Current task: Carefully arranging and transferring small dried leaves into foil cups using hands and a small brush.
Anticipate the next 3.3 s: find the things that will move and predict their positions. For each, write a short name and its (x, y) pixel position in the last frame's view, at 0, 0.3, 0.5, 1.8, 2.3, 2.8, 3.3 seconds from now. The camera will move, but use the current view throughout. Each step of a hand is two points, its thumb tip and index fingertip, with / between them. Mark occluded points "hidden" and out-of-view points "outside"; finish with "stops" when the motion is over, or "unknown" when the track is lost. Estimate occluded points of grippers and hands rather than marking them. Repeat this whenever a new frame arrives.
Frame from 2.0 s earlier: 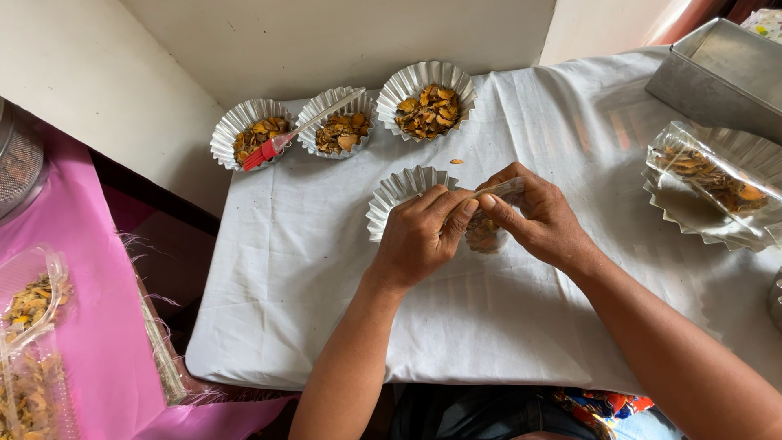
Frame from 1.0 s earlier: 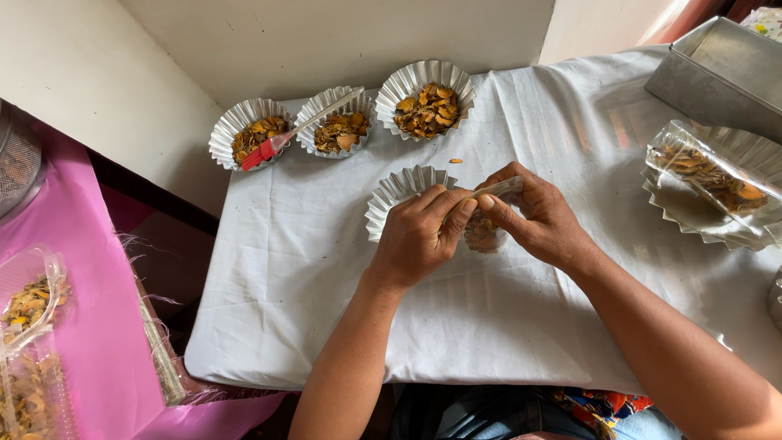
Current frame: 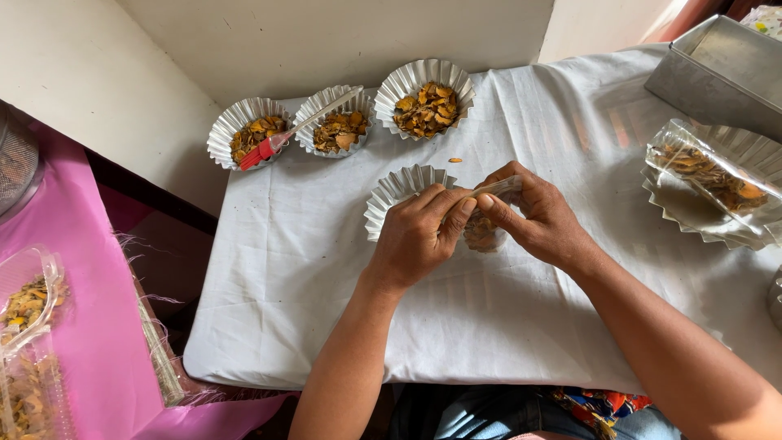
left hand: (473, 202)/(477, 195) (472, 202)/(475, 195) (472, 201)/(476, 195) (470, 200)/(473, 193) (469, 201)/(473, 194) (465, 198)/(466, 198) (466, 197)/(464, 204)

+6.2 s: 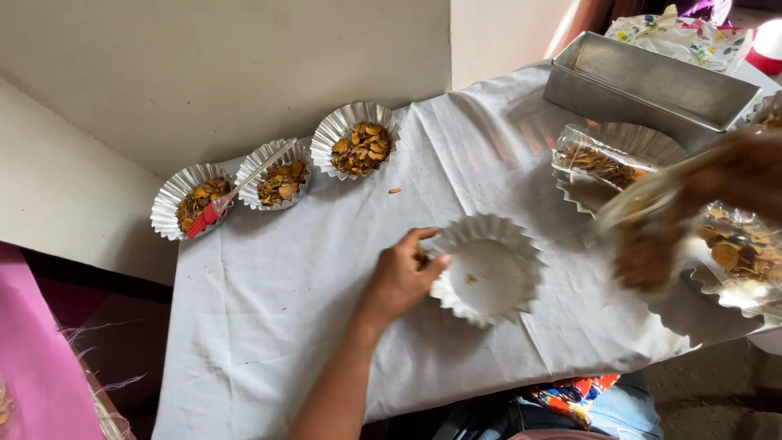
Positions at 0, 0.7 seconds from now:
small clear plastic bag of dried leaves: (648, 235) (648, 264)
empty fluted foil cup: (484, 270) (500, 268)
left hand: (441, 257)/(434, 234) (456, 260)/(450, 238)
right hand: (669, 198)/(642, 194) (675, 218)/(651, 214)

